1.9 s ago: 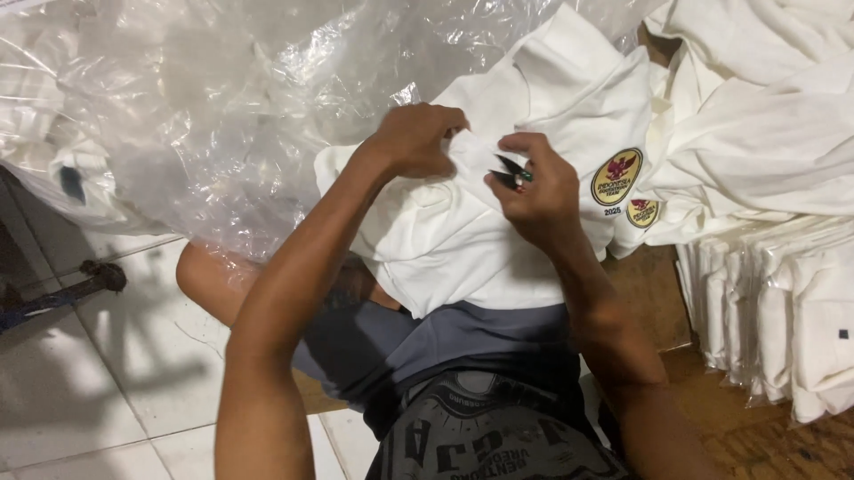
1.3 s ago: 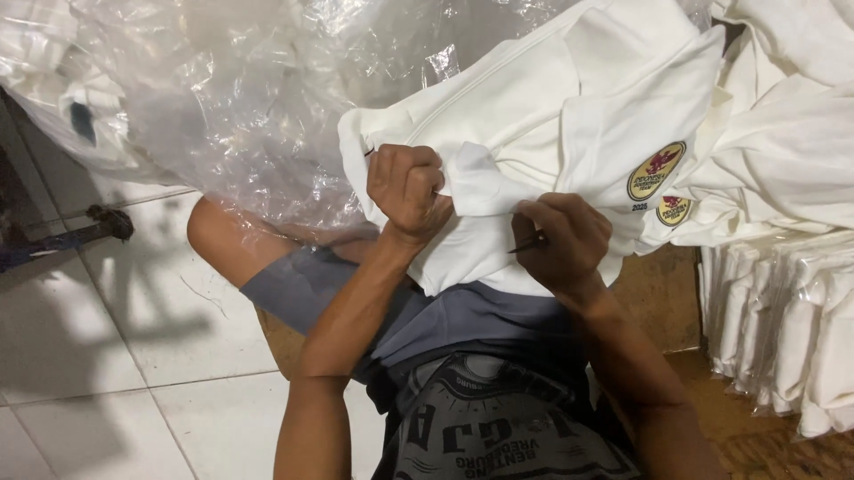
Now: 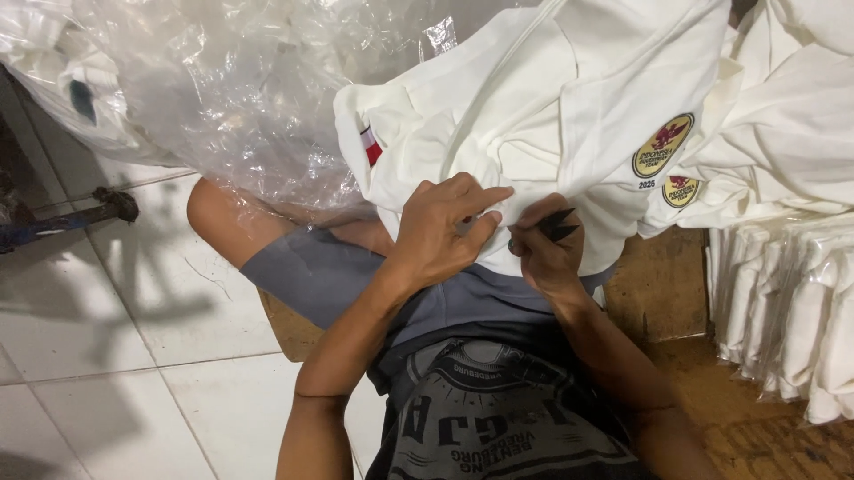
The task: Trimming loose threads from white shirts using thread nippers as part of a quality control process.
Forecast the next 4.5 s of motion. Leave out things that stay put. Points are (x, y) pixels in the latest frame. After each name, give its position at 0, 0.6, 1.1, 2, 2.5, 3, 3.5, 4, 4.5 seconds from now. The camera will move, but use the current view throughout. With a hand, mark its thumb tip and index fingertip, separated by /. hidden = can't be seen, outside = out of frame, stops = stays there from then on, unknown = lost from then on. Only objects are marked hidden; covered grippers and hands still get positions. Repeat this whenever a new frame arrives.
white polo shirt with oval badge: (534, 133) (535, 134) (535, 136) (532, 135) (519, 140) (510, 141) (515, 136) (512, 136) (531, 133)
black thread nippers: (552, 227) (549, 223) (558, 216) (559, 219) (510, 229) (476, 218) (502, 224) (590, 185) (601, 205)
left hand: (494, 213)/(508, 197) (503, 211)/(510, 193) (428, 174)/(433, 173) (483, 200)/(494, 196) (449, 212)/(451, 210) (445, 220)/(449, 222) (278, 230)/(287, 218) (516, 177)/(521, 180) (482, 181)/(490, 143)
right hand: (514, 219)/(523, 226) (510, 218)/(522, 218) (517, 208)/(524, 201) (515, 209)/(526, 192) (496, 234)/(508, 215) (479, 222)/(475, 206) (490, 222)/(493, 206) (537, 164)/(566, 148) (584, 178)/(600, 153)

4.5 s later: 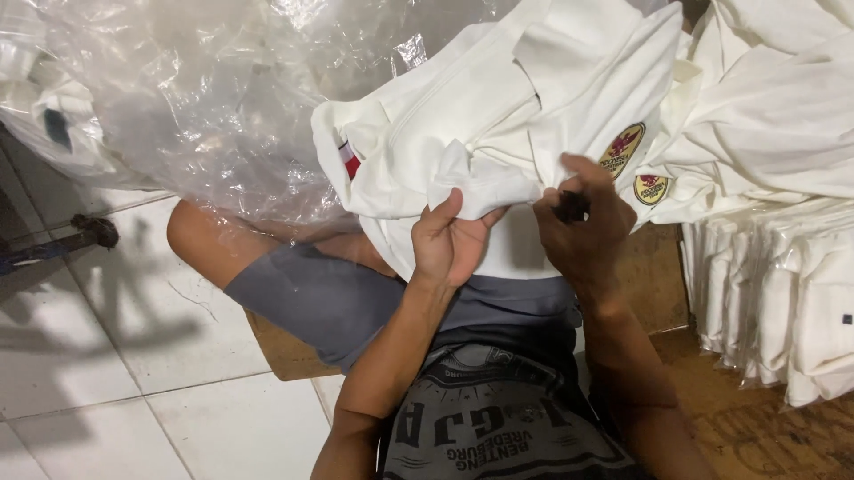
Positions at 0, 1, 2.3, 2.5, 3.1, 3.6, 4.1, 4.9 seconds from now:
black thread nippers: (571, 205) (617, 220) (546, 243) (542, 240) (503, 261) (505, 264) (528, 220) (516, 218)
left hand: (457, 188)/(463, 151) (428, 180)/(451, 148) (454, 218)/(458, 190) (457, 219)/(462, 194) (461, 243)/(473, 258) (488, 223)/(492, 216) (487, 214)/(475, 203) (472, 202)/(471, 190)
right hand: (553, 180)/(566, 156) (572, 209)/(611, 177) (502, 210)/(511, 217) (503, 214)/(504, 228) (485, 229)/(486, 237) (485, 232)/(487, 242) (498, 209)/(508, 200) (483, 194)/(480, 214)

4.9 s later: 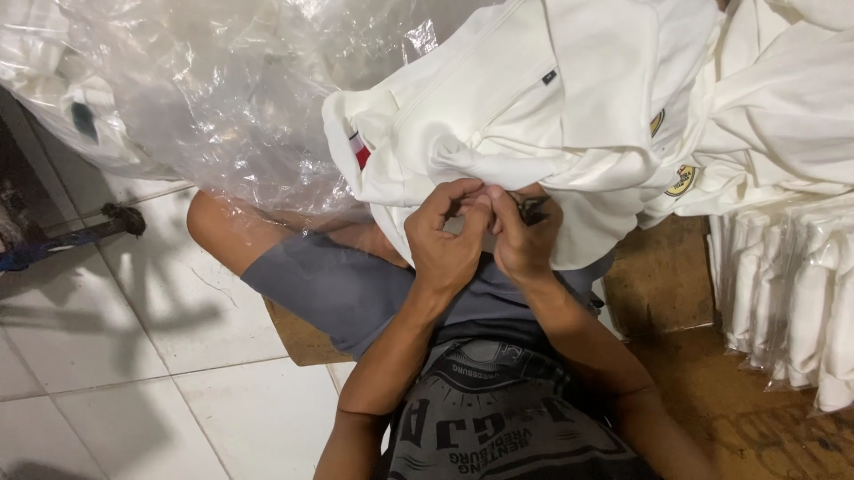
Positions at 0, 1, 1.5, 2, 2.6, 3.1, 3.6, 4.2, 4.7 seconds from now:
white polo shirt with oval badge: (518, 133) (516, 136) (518, 135) (517, 139) (516, 141) (519, 141) (503, 141) (495, 160) (519, 192)
black thread nippers: (528, 209) (540, 216) (536, 225) (526, 231) (500, 220) (547, 234) (648, 168) (658, 169) (742, 234)
left hand: (481, 193)/(481, 181) (483, 202)/(485, 198) (486, 208)/(491, 205) (491, 219)/(493, 220) (483, 218)/(485, 224) (339, 189)/(322, 181) (444, 167)/(462, 145) (481, 155)/(475, 146) (592, 209)/(624, 129)
right hand: (495, 185)/(492, 205) (501, 199)/(506, 212) (502, 206)/(506, 207) (520, 219)/(534, 217) (513, 211)/(502, 214) (524, 221)/(542, 210) (597, 136)/(598, 155) (598, 164)/(605, 153) (661, 198)/(689, 176)

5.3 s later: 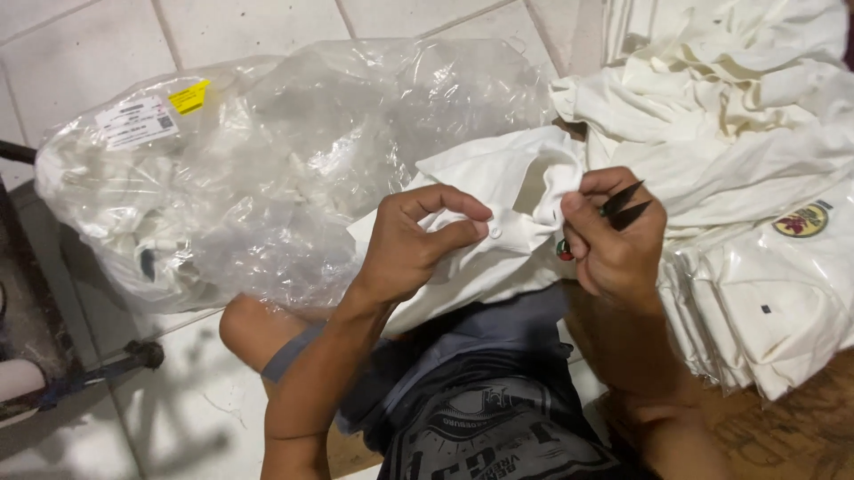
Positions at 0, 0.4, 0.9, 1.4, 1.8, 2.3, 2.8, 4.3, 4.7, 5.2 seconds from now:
white polo shirt with oval badge: (474, 220) (485, 182) (489, 174) (492, 171) (497, 167) (495, 169) (497, 166) (505, 178) (497, 180) (467, 203)
black thread nippers: (614, 212) (568, 195) (569, 194) (580, 209) (573, 210) (568, 213) (555, 232) (541, 229) (541, 235) (536, 226)
left hand: (486, 228)/(487, 212) (502, 184)/(507, 174) (511, 187)/(515, 175) (520, 189)/(519, 167) (531, 185)/(559, 155) (536, 195)/(549, 178) (517, 188)/(533, 188) (501, 191)/(516, 190) (508, 196)/(518, 199) (475, 223)/(475, 224)
right hand: (569, 193)/(578, 187) (523, 196)/(534, 180) (526, 193)/(539, 177) (526, 205)/(547, 179) (525, 208)/(543, 184) (529, 208)/(553, 183) (520, 204)/(523, 196) (520, 194)/(509, 194) (508, 217)/(509, 212) (505, 226)/(509, 209)

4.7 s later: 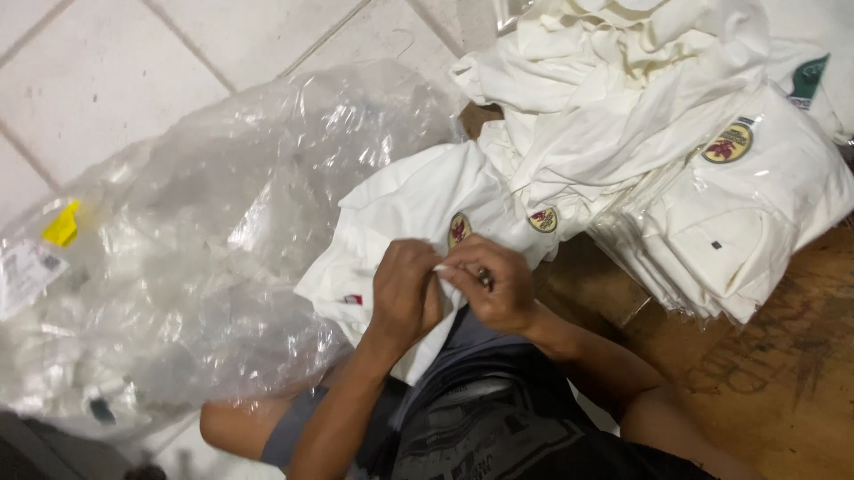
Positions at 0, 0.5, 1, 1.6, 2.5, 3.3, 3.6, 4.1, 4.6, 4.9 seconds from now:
white polo shirt with oval badge: (420, 240) (403, 253) (387, 264) (371, 271) (384, 259) (381, 253) (381, 249) (383, 250) (382, 257) (383, 261)
black thread nippers: (483, 277) (478, 256) (425, 208) (463, 248) (460, 258) (465, 275) (468, 285) (463, 309) (465, 317) (461, 291)
left hand: (434, 261)/(446, 260) (418, 274)/(418, 274) (393, 302)/(390, 297) (392, 273)/(392, 260) (404, 265)/(400, 240) (408, 274)/(416, 272) (406, 278)/(414, 266) (405, 281)/(414, 276) (403, 287)/(418, 278) (393, 282)/(415, 274)
right hand: (446, 268)/(444, 263) (449, 263)/(447, 247) (404, 226)/(404, 221) (422, 261)/(425, 252) (420, 257)/(422, 253) (418, 270)/(424, 274) (416, 274)/(425, 277) (428, 281)/(416, 287) (431, 298)/(421, 293) (414, 293)/(418, 269)

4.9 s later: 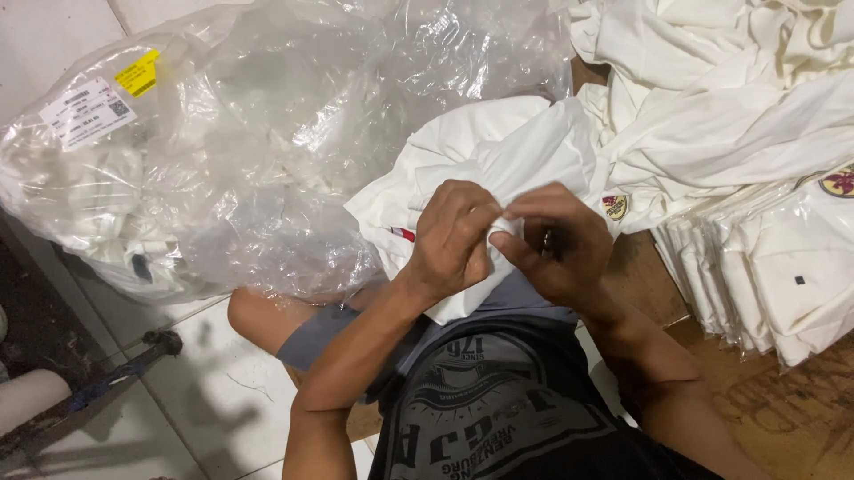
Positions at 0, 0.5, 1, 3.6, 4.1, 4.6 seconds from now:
white polo shirt with oval badge: (474, 189) (474, 192) (476, 193) outside (695, 78) (695, 78)
black thread nippers: (547, 243) (532, 267) (544, 255) hidden hidden hidden
large clear plastic bag of shirts: (274, 147) (274, 147) (274, 147) (274, 147) (305, 158) (271, 149)
crumpled white shirt: hidden hidden hidden hidden (337, 173) (324, 145)
left hand: (478, 214)/(506, 211) (478, 212)/(497, 211) (486, 228)/(501, 227) outside (317, 195)/(294, 177) (237, 190)/(171, 154)
right hand: (494, 232)/(509, 208) (501, 222)/(488, 230) (497, 233)/(498, 222) unknown

